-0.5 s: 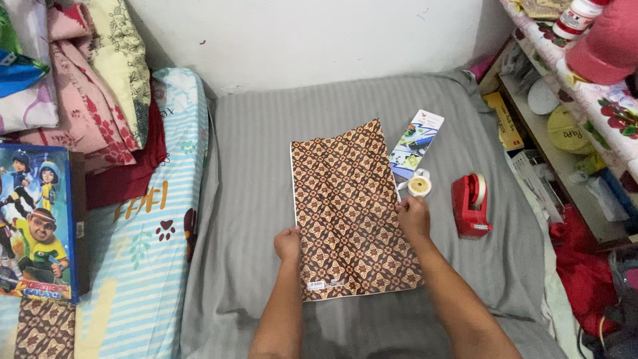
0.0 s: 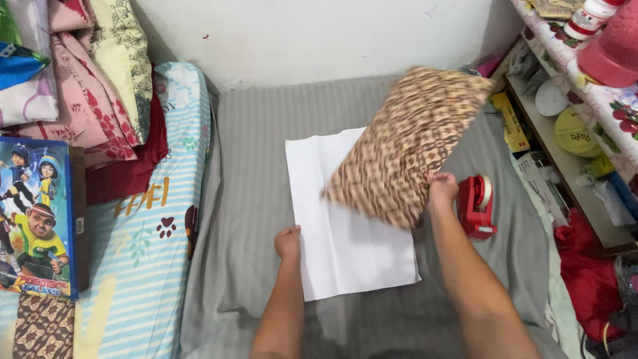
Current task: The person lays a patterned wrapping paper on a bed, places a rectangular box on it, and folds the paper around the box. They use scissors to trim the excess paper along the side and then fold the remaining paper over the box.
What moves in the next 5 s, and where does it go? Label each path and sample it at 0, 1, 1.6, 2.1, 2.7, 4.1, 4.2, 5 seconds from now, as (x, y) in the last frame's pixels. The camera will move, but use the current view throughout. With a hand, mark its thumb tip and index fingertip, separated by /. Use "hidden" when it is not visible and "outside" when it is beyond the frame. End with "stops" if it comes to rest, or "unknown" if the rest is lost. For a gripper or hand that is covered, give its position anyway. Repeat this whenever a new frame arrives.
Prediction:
brown patterned wrapping paper sheet: (409, 148) (363, 113) (361, 128) stops
brown patterned wrapping paper with white back: (344, 227) (350, 215) (351, 216) (349, 218) (349, 218) (343, 221) stops
white and blue rectangular box: (422, 144) (422, 144) (424, 144) (414, 151) (416, 150) (338, 199) (338, 198) (340, 192)
left hand: (299, 226)/(298, 232) (301, 228)/(301, 232) (300, 229)/(300, 234) (299, 229)/(298, 231) (299, 228)/(298, 231) (288, 234)/(287, 233) (288, 234)/(287, 233) (301, 224)/(289, 207)
right hand: (429, 170)/(436, 173) (369, 147)/(373, 139) (393, 164)/(415, 149) (416, 167)/(446, 150) (400, 157)/(405, 159) (366, 197)/(358, 181) (364, 195)/(358, 179) (377, 212)/(382, 190)

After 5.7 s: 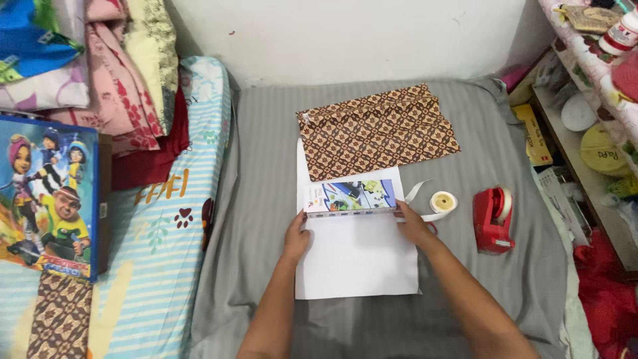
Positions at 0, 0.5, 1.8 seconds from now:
brown patterned wrapping paper with white back: (356, 222) (357, 222) (349, 202)
left hand: (305, 231)/(303, 210) (296, 260)/(303, 249) (294, 203)/(294, 202)
right hand: (399, 224)/(394, 200) (420, 258)/(404, 251) (405, 188)/(408, 193)

